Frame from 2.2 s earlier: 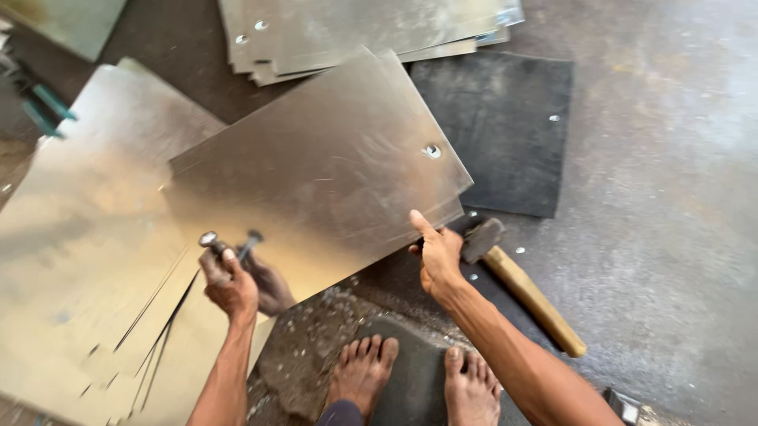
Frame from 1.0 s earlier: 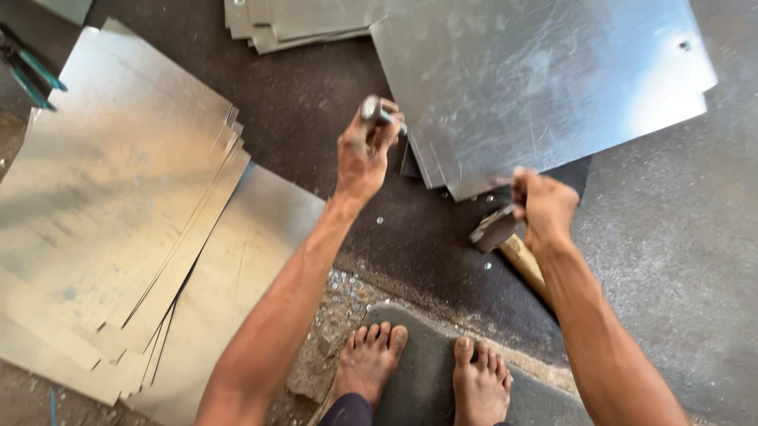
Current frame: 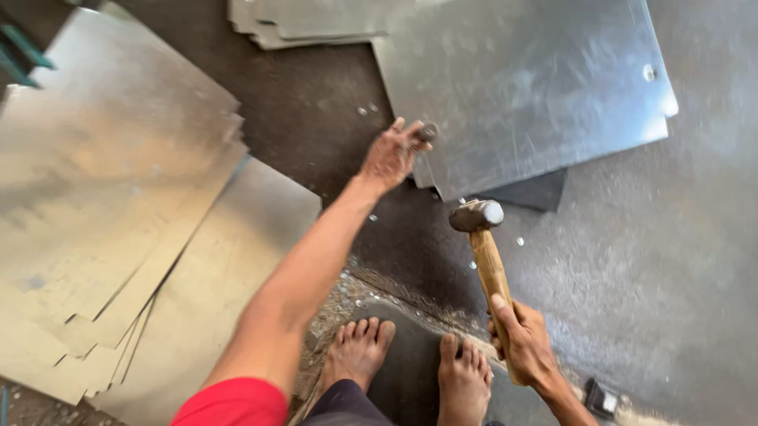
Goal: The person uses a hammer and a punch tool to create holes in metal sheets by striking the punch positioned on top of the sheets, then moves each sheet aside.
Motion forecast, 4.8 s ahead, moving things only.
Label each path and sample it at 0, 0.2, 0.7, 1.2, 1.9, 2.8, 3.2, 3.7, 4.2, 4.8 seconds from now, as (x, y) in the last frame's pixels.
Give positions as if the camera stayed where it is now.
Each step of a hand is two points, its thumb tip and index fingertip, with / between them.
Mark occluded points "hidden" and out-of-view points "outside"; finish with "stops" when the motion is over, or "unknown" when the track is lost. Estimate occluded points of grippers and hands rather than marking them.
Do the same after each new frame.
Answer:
wooden-handled hammer: (491, 272) (615, 126) (528, 239) (492, 249) (492, 249) (492, 249) (492, 249) (492, 249) (492, 249) (512, 255)
steel punch: (424, 134) (420, 140) (430, 128) (407, 274) (407, 274) (407, 274) (407, 274) (407, 274) (407, 274) (410, 176)
notched metal sheet: (521, 83) (521, 83) (521, 83) (500, 74) outside outside outside outside outside outside
speckled notched metal sheet: (112, 160) (112, 160) (112, 160) (112, 160) (99, 166) (202, 194) (201, 202) (215, 204) (287, 149) (299, 150)
left hand: (420, 134)/(426, 122) (426, 154)/(429, 141) (418, 150)/(424, 133) (421, 164)/(409, 158) (206, 127)/(161, 118) (321, 257)/(319, 216) (291, 268)/(308, 233) (305, 259)/(315, 225) (377, 227)/(393, 203) (418, 204)/(422, 192)
right hand: (501, 302)/(494, 312) (470, 318)/(479, 319) (531, 274)/(540, 295) (546, 199)/(555, 196) (403, 186)/(416, 152) (349, 202)/(352, 186) (391, 42)/(391, 64) outside/(399, 15) (412, 159)/(407, 149) (499, 257)/(511, 235)

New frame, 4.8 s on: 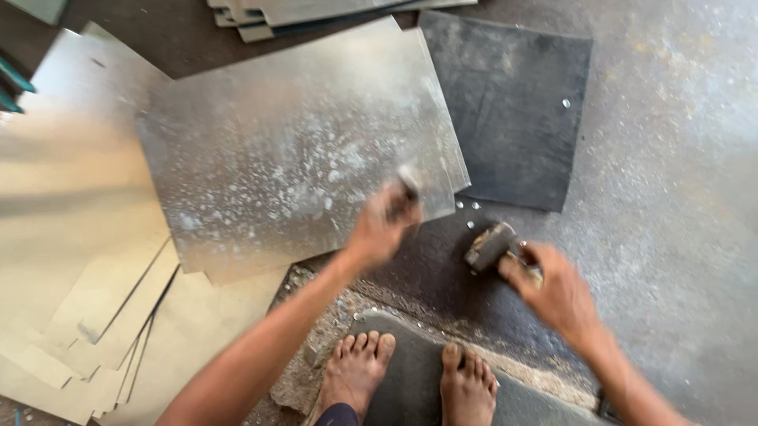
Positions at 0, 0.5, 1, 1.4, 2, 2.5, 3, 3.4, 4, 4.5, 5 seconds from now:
wooden-handled hammer: (521, 267) (535, 289) (706, 159) (535, 209) (535, 297) (535, 297) (525, 274) (523, 280) (733, 121) (524, 295) (508, 261)
steel punch: (406, 189) (454, 124) (442, 150) (435, 143) (173, 244) (445, 172) (425, 133) (421, 133) (410, 158) (391, 204) (375, 315)
speckled notched metal sheet: (302, 148) (302, 148) (302, 148) (302, 148) (303, 160) (536, 87) (536, 87) (536, 87) (536, 87) (536, 87) outside
left hand: (419, 213)/(424, 199) (453, 136)/(460, 115) (443, 150)/(453, 133) (441, 140)/(447, 131) (192, 232)/(190, 229) (432, 175)/(434, 167) (426, 139)/(431, 129) (422, 139)/(427, 126) (425, 157)/(427, 141) (412, 207)/(397, 182) (364, 65)/(366, 68)
right hand: (508, 266)/(522, 242) (541, 325)/(543, 330) (492, 326)/(492, 330) (534, 250)/(529, 266) (413, 229)/(419, 233) (636, 163)/(629, 167) (531, 309)/(562, 293) (526, 322)/(517, 336) (453, 338)/(473, 333) (525, 309)/(549, 316) (494, 103)/(487, 101)

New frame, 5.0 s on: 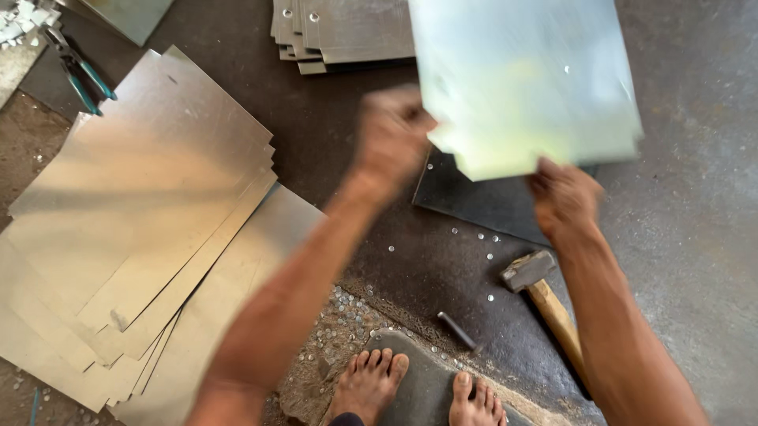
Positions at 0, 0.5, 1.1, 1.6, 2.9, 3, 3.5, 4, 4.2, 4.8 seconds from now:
wooden-handled hammer: (552, 312) (552, 312) (552, 312) (552, 312) outside outside (556, 329) (598, 390) stops
steel punch: (457, 330) (457, 330) (457, 330) (489, 326) (505, 165) (515, 168) (319, 216) (262, 257) (273, 250) (296, 239)
speckled notched metal sheet: (527, 65) (349, 41) stops
notched metal sheet: (144, 189) (145, 206) (272, 210) (369, 187) (369, 187) (369, 187) (369, 187) (363, 194) (343, 165) (385, 145)
left hand: (434, 117)/(432, 118) (240, 183)/(201, 174) (390, 289)/(380, 255) (475, 334)/(476, 320) (498, 175)/(506, 166) (500, 172)/(506, 164) (326, 212)/(333, 212) (267, 254)/(264, 247) (275, 241)/(274, 235) (310, 232)/(308, 228)
right hand: (541, 156)/(533, 154) (381, 221)/(378, 197) (398, 198)/(403, 192) (547, 253)/(564, 236) (476, 372)/(494, 365) (497, 348)/(503, 343) (542, 335)/(564, 328) (483, 249)/(482, 252) (515, 206)/(514, 202) (454, 218)/(448, 224)

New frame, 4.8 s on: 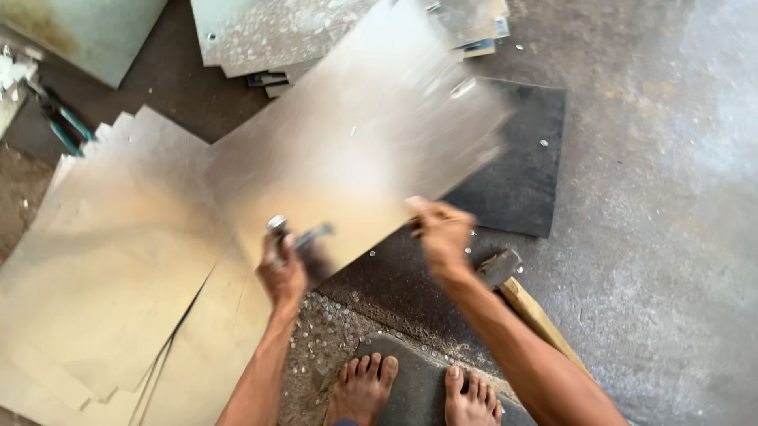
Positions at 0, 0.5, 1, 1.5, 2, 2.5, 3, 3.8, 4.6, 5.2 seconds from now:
wooden-handled hammer: (531, 312) (531, 312) (531, 312) (533, 284) (516, 303) (680, 175) (533, 330) (488, 322) (488, 322) (555, 316)
steel punch: (280, 234) (405, 160) (393, 126) (435, 168) (436, 174) (445, 192) (429, 235) (444, 351) (444, 351) (446, 167)
notched metal sheet: (361, 142) (498, 124) (529, 119) (529, 131) stops
notched metal sheet: (124, 254) (124, 254) (124, 254) (124, 254) (124, 254) (124, 254) (124, 254) (120, 263) (314, 205) (333, 196)
left hand: (296, 231)/(294, 228) (412, 169)/(411, 164) (408, 138)/(407, 124) (440, 177)/(445, 163) (437, 183)/(440, 164) (442, 202)/(449, 189) (438, 243)/(425, 216) (219, 153)/(186, 150) (456, 313)/(458, 280) (459, 175)/(462, 165)
right hand: (432, 205)/(427, 212) (462, 235)/(452, 238) (476, 211)/(472, 220) (538, 334)/(573, 319) (536, 334)/(525, 349) (459, 378)/(476, 372) (541, 347)/(563, 355) (422, 217)/(439, 179) (441, 196)/(439, 184) (550, 358)/(588, 346)

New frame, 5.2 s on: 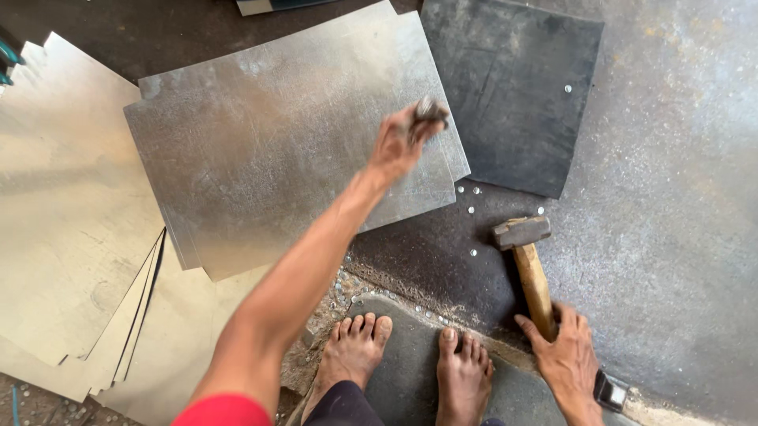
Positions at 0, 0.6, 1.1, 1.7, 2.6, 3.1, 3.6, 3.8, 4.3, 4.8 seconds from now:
wooden-handled hammer: (534, 284) (537, 268) (536, 280) (536, 293) (524, 301) (524, 301) (524, 301) (533, 276) (546, 265) (526, 231)
steel punch: (426, 115) (452, 115) (453, 126) (251, 190) (393, 140) (346, 93) (364, 83) (421, 112) (439, 110) (417, 127)
notched metal sheet: (296, 140) (296, 140) (296, 140) (296, 140) (296, 140) (503, 59) (540, 74) (529, 64) stops
left hand: (441, 125)/(445, 113) (449, 128)/(456, 110) (453, 136)/(459, 117) (265, 190)/(270, 181) (394, 146)/(391, 139) (356, 89)/(377, 108) (384, 95)/(389, 94) (429, 123)/(431, 108) (434, 121)/(438, 101) (425, 131)/(430, 113)
right hand: (521, 315)/(558, 302) (542, 304)/(527, 319) (452, 340)/(467, 328) (539, 309)/(560, 310) (529, 199)/(516, 198) (391, 247)/(393, 223) (421, 280)/(417, 269) (519, 266)/(537, 249) (540, 299)/(547, 303) (472, 302)/(472, 310)

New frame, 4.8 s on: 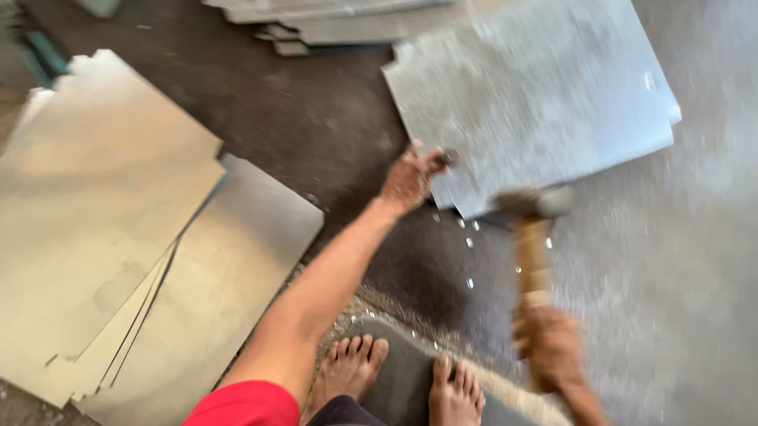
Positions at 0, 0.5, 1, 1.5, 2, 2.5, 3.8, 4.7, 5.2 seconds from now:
wooden-handled hammer: (533, 263) (513, 237) (517, 293) (517, 293) (517, 293) (517, 293) (526, 296) (533, 311) (491, 282)
steel punch: (443, 159) (442, 159) (438, 282) (438, 282) (438, 282) (438, 282) (475, 162) (351, 173) (279, 214)
notched metal sheet: (531, 101) (531, 101) (533, 101) (431, 26) (342, 10) stops
notched metal sheet: (97, 204) (97, 204) (97, 204) (97, 204) (151, 217) (295, 181) (327, 174) (327, 174) (396, 136)
left hand: (440, 166)/(445, 150) (449, 170)/(456, 158) (453, 196)/(425, 183) (300, 35)/(307, 52) (293, 205)/(245, 189) (438, 305)/(430, 271) (468, 166)/(473, 151) (355, 172)/(360, 167) (297, 204)/(294, 197)
right hand: (473, 333)/(471, 342) (487, 324)/(484, 330) (539, 301)/(559, 299) (453, 136)/(458, 127) (377, 196)/(384, 177) (431, 190)/(432, 183) (532, 331)/(517, 344) (530, 340)/(556, 343) (501, 212)/(493, 218)

